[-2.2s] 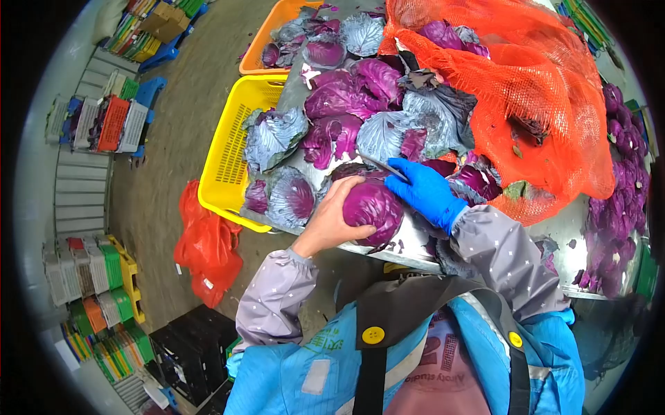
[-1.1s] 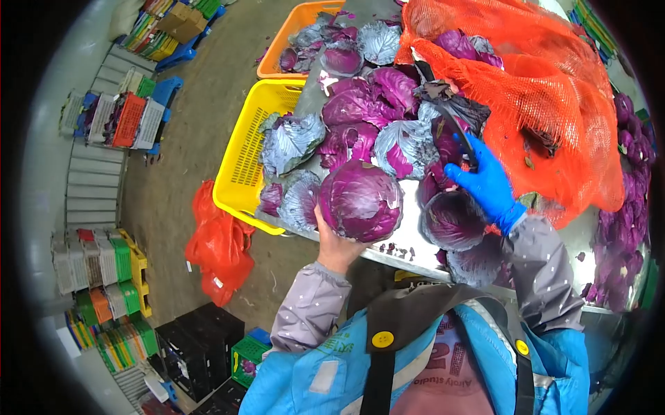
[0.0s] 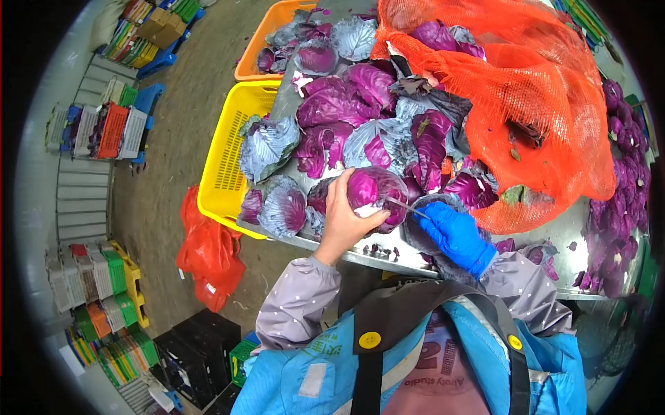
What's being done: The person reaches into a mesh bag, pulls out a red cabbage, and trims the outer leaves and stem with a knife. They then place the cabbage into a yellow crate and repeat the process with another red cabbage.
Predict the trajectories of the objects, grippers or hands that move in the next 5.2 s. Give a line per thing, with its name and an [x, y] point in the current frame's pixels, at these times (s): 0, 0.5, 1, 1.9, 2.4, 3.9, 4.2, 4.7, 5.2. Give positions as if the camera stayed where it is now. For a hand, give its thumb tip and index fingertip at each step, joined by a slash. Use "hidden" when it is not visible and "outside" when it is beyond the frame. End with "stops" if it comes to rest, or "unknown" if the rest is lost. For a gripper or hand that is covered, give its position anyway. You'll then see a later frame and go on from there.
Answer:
red cabbage head: [376, 197] [381, 196] [379, 196] [360, 198] [359, 198] [386, 175] [396, 176] [365, 158] [379, 189]
curved knife: [409, 209] [419, 200] [452, 156] [395, 177] [399, 159] [441, 152] [453, 155] [476, 173] [453, 170]
left hand: [383, 213]/[351, 168] [392, 210]/[356, 167] [388, 208]/[352, 166] [362, 210]/[334, 173] [357, 206]/[333, 174] [342, 168]/[363, 153] [360, 179]/[367, 135] [347, 153]/[397, 155] [365, 171]/[396, 160]
right hand: [421, 225]/[418, 212] [432, 213]/[430, 205] [438, 185]/[428, 178] [389, 201]/[395, 191] [398, 182]/[404, 190] [425, 189]/[443, 177] [437, 196]/[439, 204] [458, 207]/[459, 209] [432, 211]/[438, 178]

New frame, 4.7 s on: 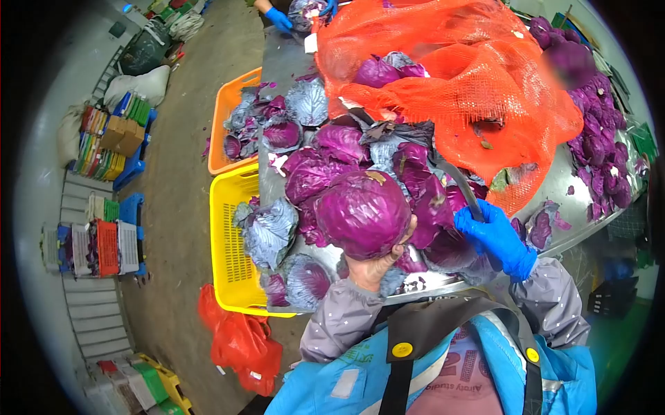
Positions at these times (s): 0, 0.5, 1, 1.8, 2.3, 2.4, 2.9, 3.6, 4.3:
red cabbage head: [364, 214] [387, 235] [409, 232] [449, 203] [454, 193] [455, 192] [455, 208] [445, 215] [454, 224]
curved knife: [461, 185] [443, 195] [423, 197] [461, 193] [451, 168] [449, 168] [469, 169] [478, 192] [468, 202]
left hand: [347, 215]/[390, 199] [369, 226]/[391, 204] [398, 267]/[403, 257] [463, 221]/[435, 186] [469, 203]/[444, 173] [471, 204]/[445, 173] [468, 226]/[444, 194] [454, 231]/[414, 200] [465, 241]/[435, 203]
right hand: [459, 220]/[460, 221] [439, 237]/[433, 206] [424, 226]/[417, 198] [480, 218]/[468, 190] [469, 189]/[456, 166] [469, 188]/[455, 166] [470, 187]/[469, 171] [491, 209]/[485, 188] [488, 209]/[485, 197]

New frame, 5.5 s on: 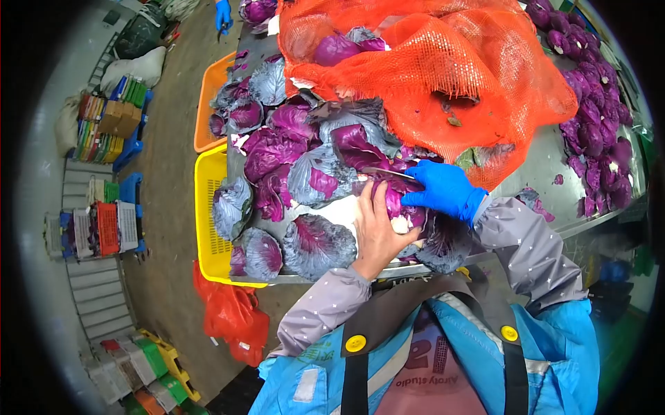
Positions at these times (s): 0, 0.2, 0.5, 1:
curved knife: [396, 174] [392, 170] [415, 161] [421, 173]
left hand: [414, 227]/[381, 182] [414, 227]/[383, 182] [406, 224]/[368, 183] [412, 225]/[376, 185]
right hand: [404, 201]/[405, 173] [404, 184]/[407, 167] [413, 189]/[420, 161] [426, 194]/[425, 185]

